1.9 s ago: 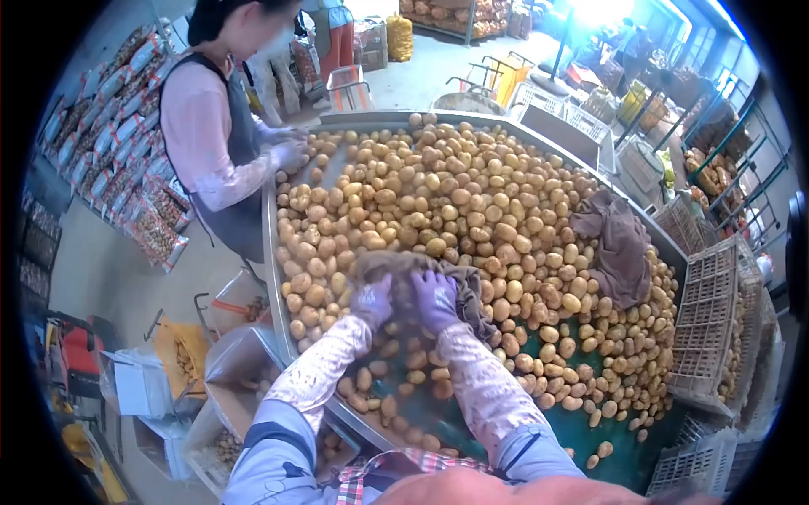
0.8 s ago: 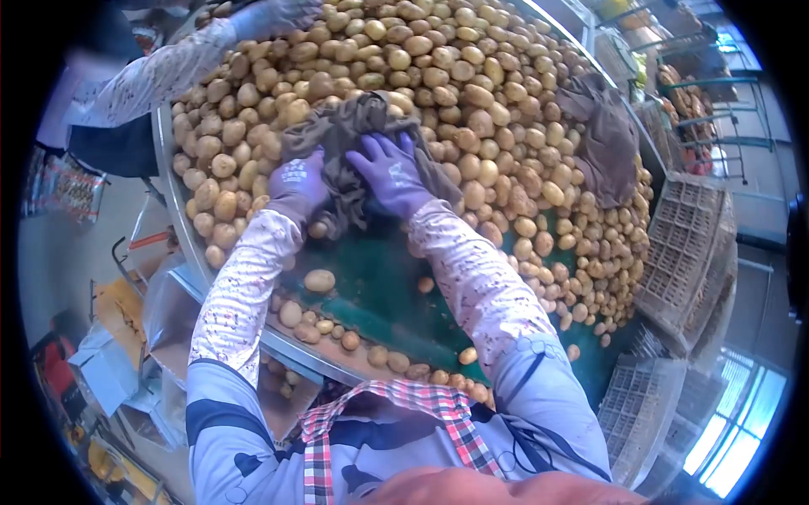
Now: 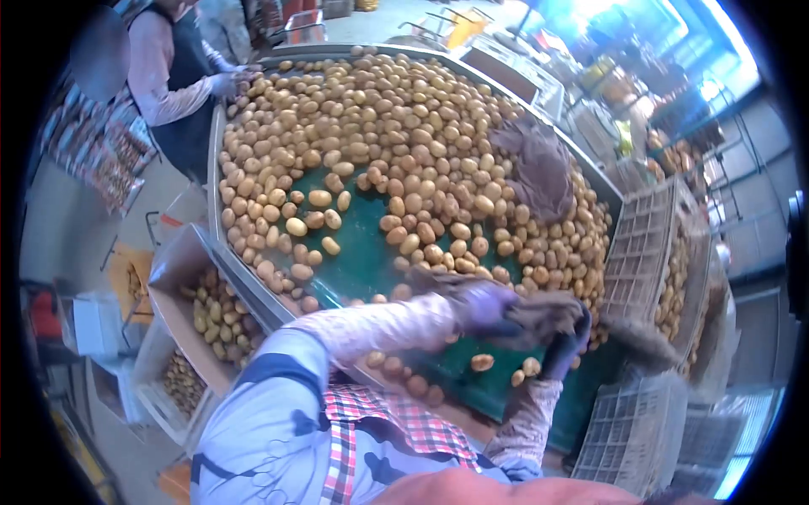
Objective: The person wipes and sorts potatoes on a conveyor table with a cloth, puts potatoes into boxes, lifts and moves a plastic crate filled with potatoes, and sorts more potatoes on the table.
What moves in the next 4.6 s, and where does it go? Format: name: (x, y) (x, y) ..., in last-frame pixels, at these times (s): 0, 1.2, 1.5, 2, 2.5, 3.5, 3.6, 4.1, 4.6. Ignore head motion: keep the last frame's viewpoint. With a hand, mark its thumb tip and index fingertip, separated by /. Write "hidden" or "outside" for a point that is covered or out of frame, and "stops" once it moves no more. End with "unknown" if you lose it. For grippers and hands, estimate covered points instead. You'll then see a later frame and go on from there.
grey-brown wiping cloth: (531, 316) (338, 197) (338, 198) (335, 180) (321, 205) (303, 230) (301, 231) (324, 203) (332, 231)
pair of yellow potatoes: hidden hidden hidden (354, 223) (288, 244) (215, 311) (222, 295) hidden hidden
left hand: (517, 329)/(513, 312) (278, 199)/(278, 189) (280, 199)/(278, 187) (356, 199)/(384, 211) (292, 241)/(294, 224) (205, 306)/(210, 292) (227, 292)/(228, 277) (318, 216)/(314, 195) (323, 246)/(318, 236)
right hand: (568, 318)/(576, 299) (451, 166)/(457, 157) (459, 198)/(478, 198) (398, 155)/(414, 142) (402, 230)/(403, 233) (364, 260)/(362, 246) (379, 265)/(380, 236) (351, 235)/(359, 220) (352, 258)/(353, 240)

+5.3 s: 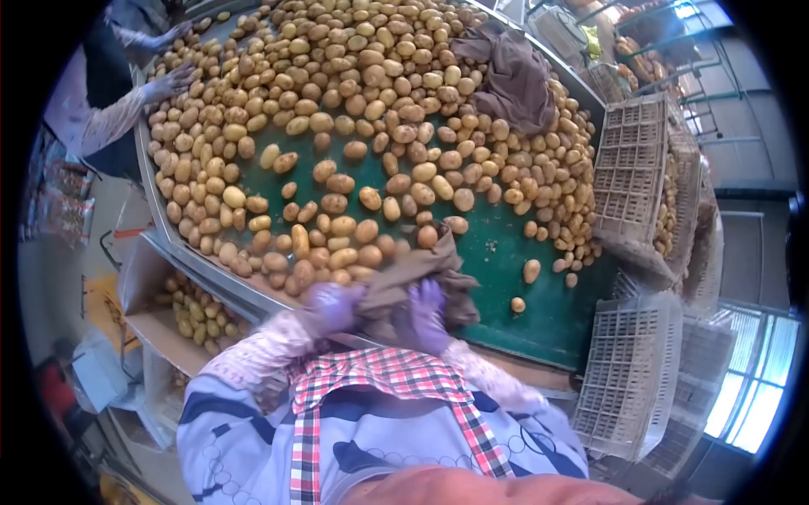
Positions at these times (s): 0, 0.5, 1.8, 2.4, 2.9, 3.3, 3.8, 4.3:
grey-brown wiping cloth: (411, 284) (346, 215) (442, 209) (555, 178) (494, 182) (380, 163) (520, 219) (507, 220)
left hand: (358, 305)/(357, 300) (310, 209)/(301, 191) (425, 170)/(426, 151) (540, 205)/(545, 182) (470, 241)/(478, 222) (347, 183)/(340, 178) (507, 250)/(511, 231) (495, 300)/(499, 285)
right hand: (401, 314)/(414, 290) (398, 190)/(396, 192) (498, 196)/(503, 185) (596, 166)/(603, 161) (513, 175)/(519, 163) (423, 154)/(424, 147) (607, 247)/(618, 252) (575, 240)/(572, 233)

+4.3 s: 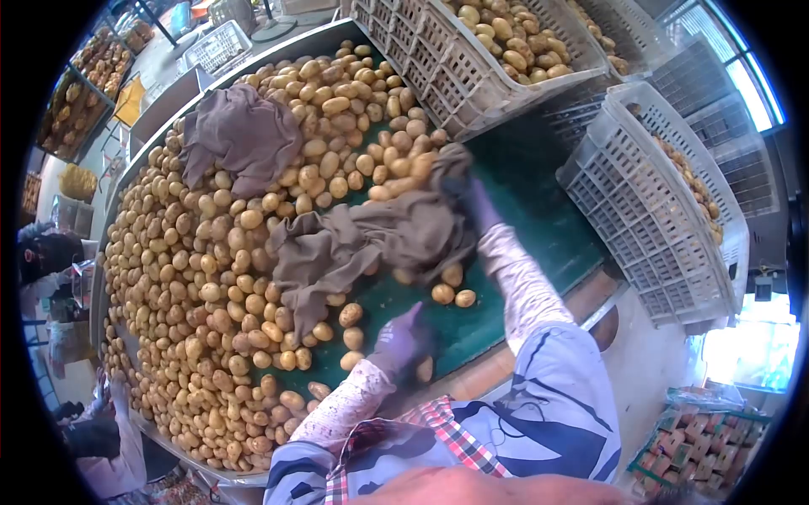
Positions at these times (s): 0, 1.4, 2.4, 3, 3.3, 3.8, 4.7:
grey-brown wiping cloth: (373, 240) (305, 292) stops
blemished oblong potato: hidden hidden (317, 245) (291, 392) (345, 402) (326, 419) (354, 464)
small round potato: hidden hidden hidden (299, 422) (308, 430) (321, 442) hidden
left hand: (428, 330)/(423, 306) (251, 355)/(252, 345) (270, 344)/(258, 323) (275, 407)/(287, 384) (325, 408)/(324, 383) (312, 429)/(314, 406) (343, 475)/(334, 463)
right hand: (454, 170)/(447, 164) (390, 135)/(397, 124) (323, 257)/(310, 229) (298, 397)/(276, 364) (344, 391)/(330, 364) (530, 419)/(516, 408) (375, 456)/(374, 437)

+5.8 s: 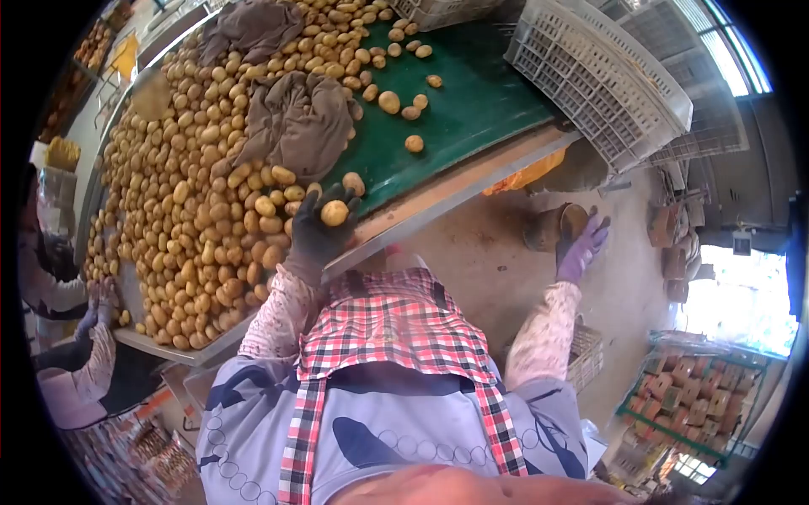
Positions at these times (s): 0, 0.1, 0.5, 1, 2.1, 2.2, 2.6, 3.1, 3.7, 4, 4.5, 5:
grey-brown wiping cloth: (297, 122) (297, 122) (297, 122) (279, 136) (274, 126) (259, 141) (221, 191) (233, 193) (234, 222) (225, 172) (260, 188) (225, 171)
small round potato: (334, 213) (333, 215) (307, 246) hidden hidden hidden hidden hidden hidden hidden hidden hidden
brownish oval potato: hidden hidden hidden hidden hidden (330, 126) (330, 126) (345, 137) hidden hidden hidden hidden
left hand: (335, 207)/(343, 191) (318, 201)/(337, 188) (317, 230)/(309, 220) (308, 245)/(284, 236) (294, 222)/(278, 203) (283, 217)/(268, 202) (253, 241)/(250, 237) (237, 209)/(216, 204) (216, 257)/(216, 264) (201, 237)/(180, 243) (257, 210)/(233, 199) (218, 193)/(204, 178)
right hand: (581, 227)/(599, 220) (576, 227)/(596, 226) (490, 124)/(504, 103) (292, 190)/(287, 173) (281, 127)/(281, 109) (265, 147)/(262, 129) (263, 229)/(249, 224) (348, 149)/(352, 134) (287, 223)/(274, 223) (262, 163)/(253, 151) (275, 188)/(260, 170) (232, 161)/(224, 151)

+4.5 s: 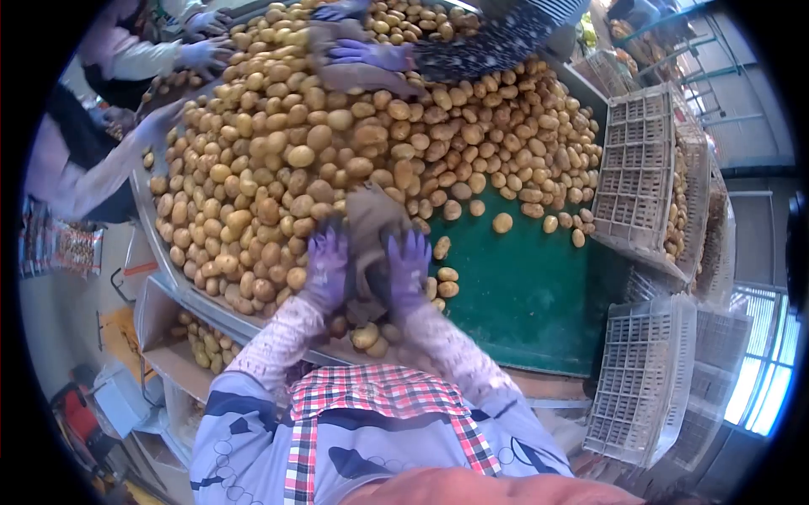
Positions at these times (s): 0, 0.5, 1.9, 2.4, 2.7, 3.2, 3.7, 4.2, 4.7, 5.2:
grey-brown wiping cloth: (372, 242) (374, 195) (378, 213) (409, 276) (365, 258) (326, 291) stops
oblong yellow potato: hidden hidden hidden hidden hidden hidden hidden (373, 243) (351, 246) (296, 238)
pair of pale round potatoes: hidden hidden hidden hidden hidden hidden hidden (237, 165) (254, 162) (270, 263)
left hand: (352, 261)/(343, 228) (337, 205)/(339, 175) (324, 241)/(301, 187) (300, 294)/(279, 257) (290, 246)/(265, 209) (288, 250)/(268, 221) (290, 248)/(264, 210) (246, 168)/(230, 149) (260, 160)/(250, 147) (269, 259)/(274, 229)
right hand: (383, 260)/(389, 233) (377, 196)/(380, 178) (355, 243)/(357, 218) (414, 297)/(410, 289) (321, 281)/(327, 272) (340, 150)/(345, 129) (407, 181)/(415, 161) (369, 269)/(367, 254) (346, 273)/(342, 251) (304, 259)/(302, 219)

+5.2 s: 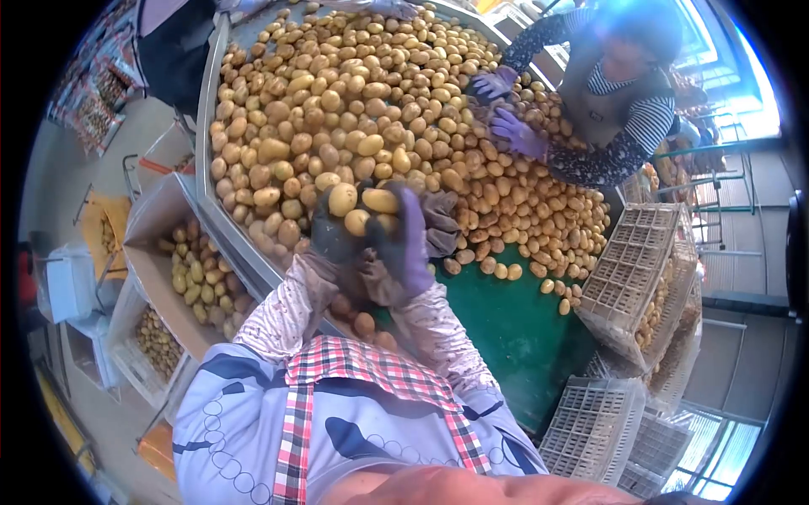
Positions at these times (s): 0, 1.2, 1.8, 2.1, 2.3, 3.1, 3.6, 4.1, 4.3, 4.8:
grey-brown wiping cloth: (423, 234) (382, 250) (358, 132) (353, 124) (344, 156) (367, 207) (372, 214) (371, 234) (361, 261) (317, 224)
long potato and round potato pair: hidden hidden hidden hidden hidden (220, 152) (190, 271) (182, 356) (185, 363) (173, 320)
left hand: (355, 205)/(365, 184) (241, 204)/(239, 190) (309, 161)/(299, 148) (277, 151)/(281, 130) (273, 150)/(273, 128) (213, 153)/(221, 128) (163, 256)/(195, 243) (196, 359)/(157, 333) (200, 363)/(166, 345) (157, 318)/(172, 306)
right hand: (375, 222)/(398, 187) (389, 270)/(393, 260) (362, 135)/(382, 119) (362, 123)/(376, 117) (358, 152)/(371, 143) (377, 204)/(387, 208) (386, 200)/(384, 196) (377, 205)/(376, 204) (359, 244)/(370, 225) (325, 221)/(330, 197)

